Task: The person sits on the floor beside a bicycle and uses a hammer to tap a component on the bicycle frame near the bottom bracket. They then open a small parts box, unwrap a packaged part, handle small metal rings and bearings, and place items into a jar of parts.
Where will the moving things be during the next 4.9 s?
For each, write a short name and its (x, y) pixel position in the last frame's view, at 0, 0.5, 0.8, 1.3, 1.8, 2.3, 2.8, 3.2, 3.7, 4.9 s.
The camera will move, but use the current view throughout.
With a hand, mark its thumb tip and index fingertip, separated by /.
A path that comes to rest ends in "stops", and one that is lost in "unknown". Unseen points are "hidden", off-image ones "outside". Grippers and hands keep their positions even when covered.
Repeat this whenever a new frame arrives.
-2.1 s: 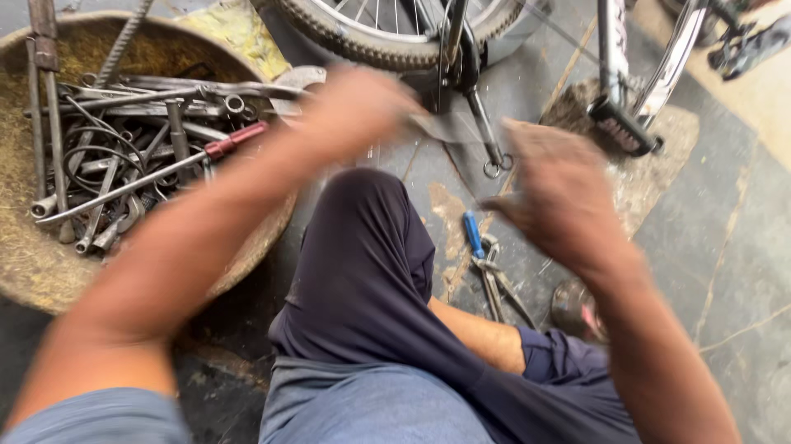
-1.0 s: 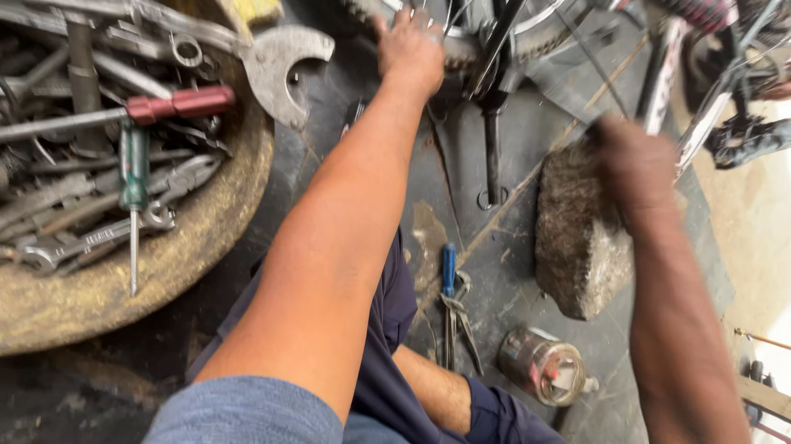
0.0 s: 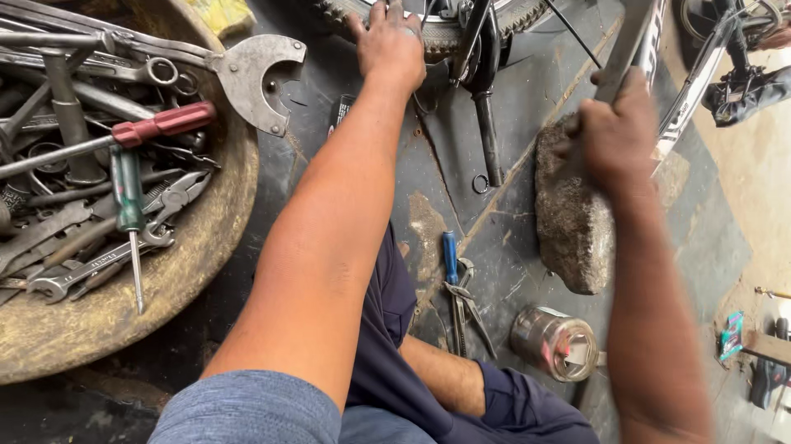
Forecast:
large flat double-ended spanner: (618, 68) (508, 123) (638, 62) (587, 81) (547, 79) (530, 113) (578, 95) (516, 157) (531, 138) (532, 106)
bicycle fork with front wheel: (467, 27) (465, 20) (464, 19) (465, 17) (462, 23) (459, 1) (465, 11) (463, 14) (454, 6) (455, 2)
left hand: (409, 54)/(411, 22) (413, 53)/(416, 20) (414, 52)/(414, 18) (484, 57)/outside (476, 43)/outside (463, 43)/(444, 0) (489, 70)/outside (487, 59)/outside (486, 63)/outside (481, 59)/outside
right hand: (566, 118)/(567, 111) (494, 153)/(496, 157) (576, 106)/(570, 101) (581, 121)/(592, 128) (565, 99)/(582, 104) (577, 108)/(583, 109) (553, 130)/(558, 127) (537, 132)/(534, 125) (514, 145)/(523, 137) (557, 130)/(569, 126)

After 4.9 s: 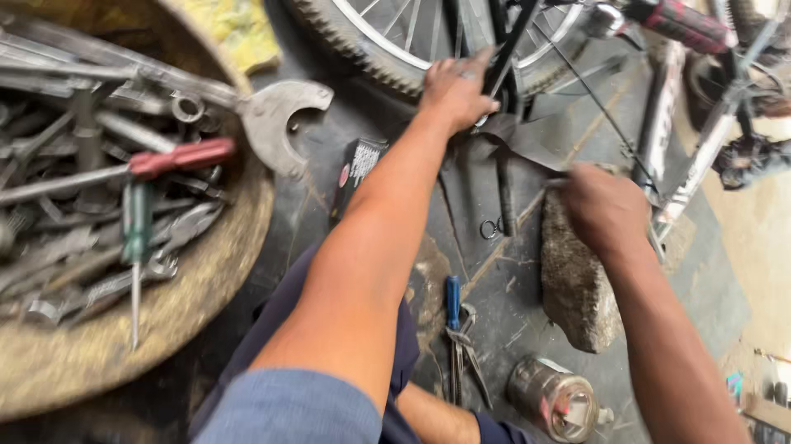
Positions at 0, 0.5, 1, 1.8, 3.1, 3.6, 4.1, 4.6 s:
large flat double-ended spanner: (544, 158) (487, 282) (484, 277) (469, 300) (480, 313) stops
steel punch rod: hidden hidden (137, 101) outside (492, 74) (488, 90) (500, 97) (510, 108)
hammer with wooden handle: hidden hidden hidden hidden (566, 419) (689, 439) (681, 314) (665, 75)
bicycle fork with front wheel: (476, 52) (474, 15) (471, 42) stops
left hand: (496, 105)/(489, 38) (551, 126)/(551, 63) (152, 143)/(119, 122) outside (520, 71)/(499, 55) (509, 91)/(492, 67) (519, 97)/(492, 76) (525, 105)/(511, 92)
right hand: (567, 182)/(579, 179) (487, 290)/(499, 300) (477, 275)/(490, 274) (478, 294)/(485, 295) (551, 409)/(568, 437) (672, 427)/(665, 434) (646, 93)/(647, 93) (644, 118)/(685, 101)

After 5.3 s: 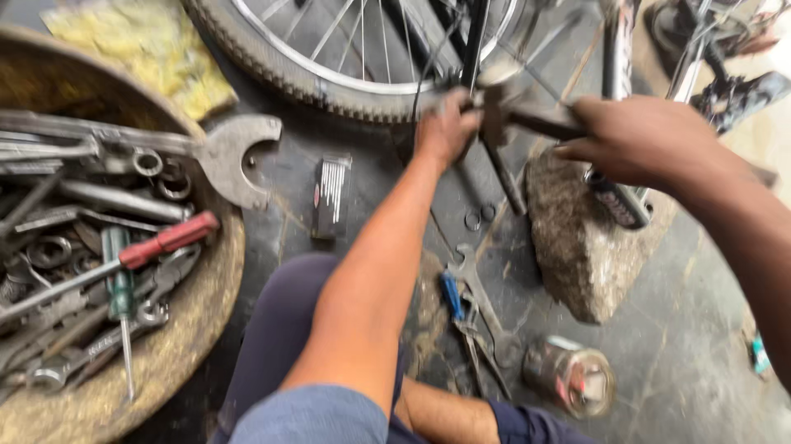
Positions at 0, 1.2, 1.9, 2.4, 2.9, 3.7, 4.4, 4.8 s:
steel punch rod: (467, 117) (504, 90) (491, 100) (481, 101) (527, 90) (517, 96) (505, 93) (503, 102)
hammer with wooden handle: (544, 123) (692, 107) (732, 136) (661, 54) (685, 115) (709, 99) (672, 118) (589, 274)
left hand: (485, 114)/(476, 100) (524, 86)/(513, 64) (506, 103)/(495, 85) (501, 95)/(490, 82) (546, 91)/(540, 68) (535, 99)/(533, 77) (527, 96)/(525, 68) (523, 101)/(527, 80)
right hand: (568, 147)/(593, 126) (669, 130)/(683, 111) (633, 111)/(654, 93) (645, 98)/(677, 64) (667, 130)/(691, 109) (686, 123)/(708, 99) (649, 158)/(676, 145) (580, 279)/(578, 275)

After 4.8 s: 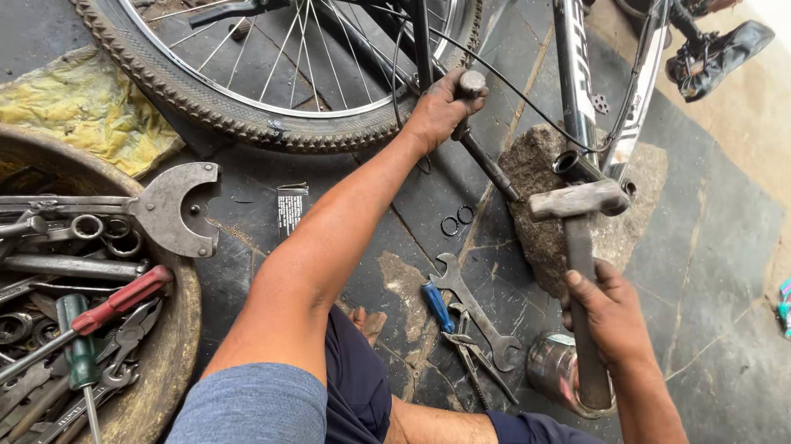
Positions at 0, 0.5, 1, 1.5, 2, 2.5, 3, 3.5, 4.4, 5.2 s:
steel punch rod: (467, 101) (436, 104) (447, 120) (472, 192) (430, 115) (425, 124) (426, 126) (427, 127) (433, 124) (416, 132)
hammer with wooden handle: (581, 265) (575, 240) (544, 261) (453, 338) (455, 340) (457, 343) (572, 102) (578, 208) (577, 216) (579, 216)
bicycle fork with front wheel: (344, 55) (344, 55) (344, 55) (336, 24) (333, 83) stops
left hand: (487, 97)/(488, 75) (460, 88)/(451, 82) (471, 116)/(466, 108) (469, 190)/(471, 182) (457, 112)/(452, 107) (443, 132)/(428, 101) (441, 140)/(427, 104) (446, 133)/(429, 103) (453, 124)/(444, 90) (427, 143)/(416, 109)
right hand: (572, 272)/(571, 267) (561, 251)/(563, 239) (529, 273)/(532, 272) (442, 330)/(442, 333) (443, 329)/(443, 332) (447, 337)/(446, 335) (544, 137)/(561, 119) (563, 218)/(564, 207) (566, 219)/(564, 222) (564, 237)/(568, 238)

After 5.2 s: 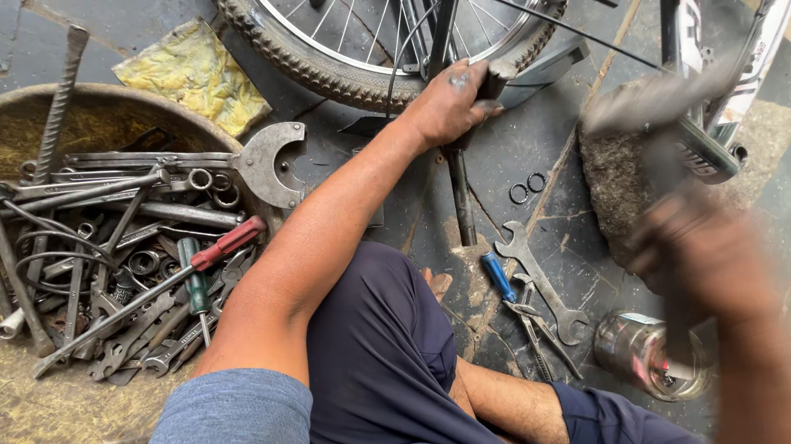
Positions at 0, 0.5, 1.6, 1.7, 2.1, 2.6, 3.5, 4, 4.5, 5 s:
steel punch rod: (487, 96) (480, 96) (472, 104) (475, 110) (471, 109) (479, 151) (492, 222) (484, 305) stops
hammer with wooden handle: (670, 185) (703, 117) (666, 92) (561, 76) (630, 251) (554, 319) (564, 317) stops
left hand: (499, 107)/(488, 71) (503, 92)/(490, 65) (484, 117)/(476, 88) (481, 125)/(488, 86) (492, 102)/(486, 71) unknown
right hand: (649, 207)/(653, 208) (671, 112)/(677, 110) (609, 94)/(632, 61) (587, 117)/(605, 85) (616, 254)/(619, 251) (520, 282)/(540, 270) (606, 297)/(601, 289) (523, 302)/(539, 283) (603, 285)/(610, 282) (562, 314)/(569, 303)

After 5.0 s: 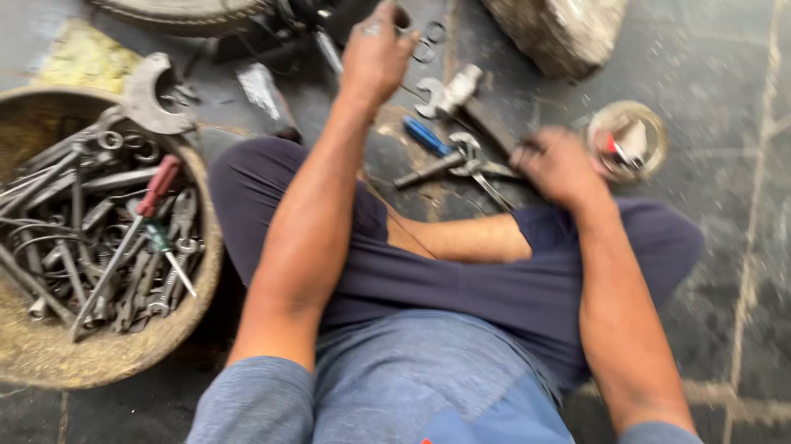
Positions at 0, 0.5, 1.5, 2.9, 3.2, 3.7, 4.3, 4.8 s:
small black parts box: (267, 101) (267, 101) (494, 96) (410, 152) (410, 157) (420, 161) (434, 152) (425, 148)
left hand: (419, 40)/(405, 21) (545, 30)/outside (496, 80)/(500, 33) (432, 118)/(443, 135) (444, 131)/(450, 149) (458, 122)/(460, 155) (457, 123)/(477, 133) (436, 110)/(471, 114)
right hand: (524, 159)/(531, 148) (436, 172)/(436, 160) (486, 132)/(498, 88) (466, 138)/(452, 112) (474, 153)/(457, 110) (485, 157)/(464, 114) (487, 136)/(477, 101) (486, 141)/(478, 123)

